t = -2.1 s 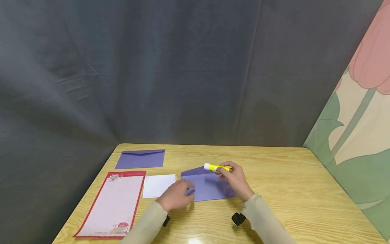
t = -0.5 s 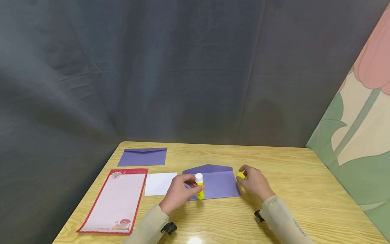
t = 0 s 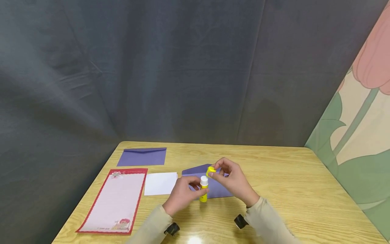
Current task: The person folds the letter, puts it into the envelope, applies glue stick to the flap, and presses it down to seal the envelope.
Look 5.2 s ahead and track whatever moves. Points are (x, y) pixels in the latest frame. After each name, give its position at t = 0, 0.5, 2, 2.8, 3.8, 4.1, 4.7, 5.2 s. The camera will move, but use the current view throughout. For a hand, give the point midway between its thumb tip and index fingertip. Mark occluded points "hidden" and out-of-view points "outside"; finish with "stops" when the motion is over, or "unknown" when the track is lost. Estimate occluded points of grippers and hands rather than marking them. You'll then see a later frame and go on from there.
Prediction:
yellow glue stick: (204, 190) (204, 193) (206, 193) (215, 185) (257, 178) (259, 178) stops
yellow glue stick cap: (211, 171) (207, 176) (206, 178) (211, 173) (258, 167) (262, 170) stops
folded white letter: (161, 184) (161, 184) (161, 184) (161, 184) (162, 183) (163, 183) (165, 182) (177, 172)
left hand: (213, 189) (213, 191) (215, 187) (210, 183) (162, 182) (160, 181) (157, 179) (168, 174)
right hand: (217, 173) (211, 178) (210, 179) (219, 188) (262, 180) (264, 179) (268, 195) (228, 192)

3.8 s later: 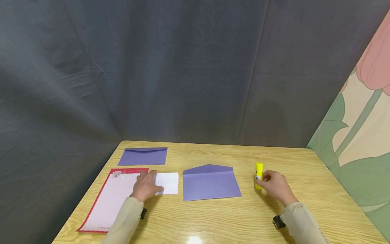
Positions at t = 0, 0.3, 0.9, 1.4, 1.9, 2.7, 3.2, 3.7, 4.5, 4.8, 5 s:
folded white letter: (163, 183) (163, 183) (166, 182) (178, 173) (194, 178) (212, 176) (225, 166) (224, 163) (218, 166) stops
purple envelope: (211, 184) (211, 184) (211, 184) (211, 184) (211, 184) (211, 184) (210, 183) (211, 184) (213, 192) stops
left hand: (163, 182) (161, 181) (158, 179) (169, 174) (185, 175) (197, 184) (202, 184) (201, 189) stops
right hand: (264, 181) (265, 180) (269, 196) (229, 193) (217, 173) (227, 173) (241, 166) (240, 167) (234, 172) stops

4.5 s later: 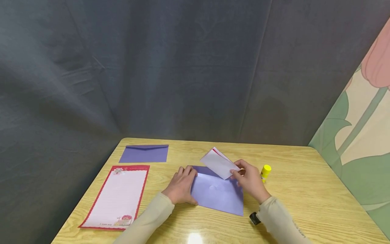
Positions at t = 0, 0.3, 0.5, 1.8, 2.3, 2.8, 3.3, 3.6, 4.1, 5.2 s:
folded white letter: (220, 164) (220, 164) (219, 166) (216, 171) (213, 171) (214, 180) (212, 181) (210, 183) (212, 187) hidden
purple envelope: (217, 192) (217, 191) (217, 192) (217, 195) (217, 195) (217, 196) (216, 198) (216, 202) (218, 205) (217, 198)
left hand: (202, 190) (202, 190) (201, 190) (202, 192) (201, 192) (201, 193) (200, 193) (200, 194) (203, 198) (204, 197)
right hand: (235, 170) (235, 169) (235, 170) (231, 171) (229, 171) (231, 180) (230, 185) (227, 192) (228, 199) (224, 185)

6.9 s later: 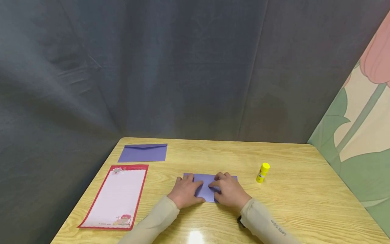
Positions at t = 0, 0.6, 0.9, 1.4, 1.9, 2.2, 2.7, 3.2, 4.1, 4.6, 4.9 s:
left hand: (208, 191) (200, 192) (202, 197) (205, 190) (198, 194) (197, 195) (198, 192) (196, 188) (214, 191) (205, 186) (201, 187)
right hand: (217, 190) (225, 188) (226, 190) (225, 189) (238, 188) (238, 188) (234, 188) (217, 200) (216, 190) (231, 187) (238, 186)

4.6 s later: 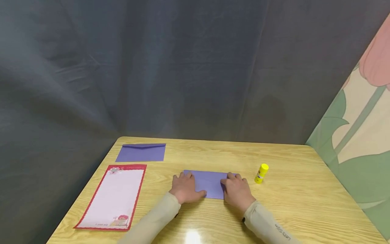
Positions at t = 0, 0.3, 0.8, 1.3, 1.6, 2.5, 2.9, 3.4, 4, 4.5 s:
purple envelope: (210, 184) (211, 184) (210, 185) (210, 185) (211, 185) (212, 185) (212, 184) (212, 184) (211, 185) (211, 174)
left hand: (204, 186) (200, 188) (197, 186) (194, 184) (194, 184) (196, 185) (196, 185) (194, 182) (187, 174) (193, 186)
right hand: (230, 187) (236, 187) (238, 182) (239, 179) (241, 179) (242, 177) (241, 179) (244, 179) (238, 179) (220, 186)

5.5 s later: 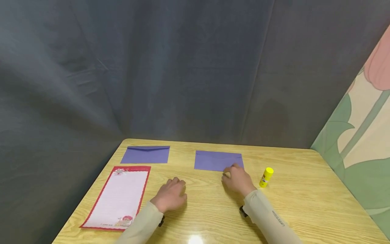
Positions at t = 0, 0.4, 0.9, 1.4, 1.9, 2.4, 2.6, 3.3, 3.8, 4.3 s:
red-bordered letter paper: (120, 197) (120, 197) (121, 198) (127, 197) (131, 197) (138, 198) (145, 198) (184, 199) (193, 190) (199, 174)
left hand: (188, 190) (143, 179) (119, 188) (123, 188) (128, 189) (134, 187) (142, 186) (183, 176) (181, 172) (189, 174)
right hand: (227, 175) (234, 189) (235, 192) (234, 192) (232, 193) (230, 194) (229, 194) (211, 181) (219, 190) (222, 184)

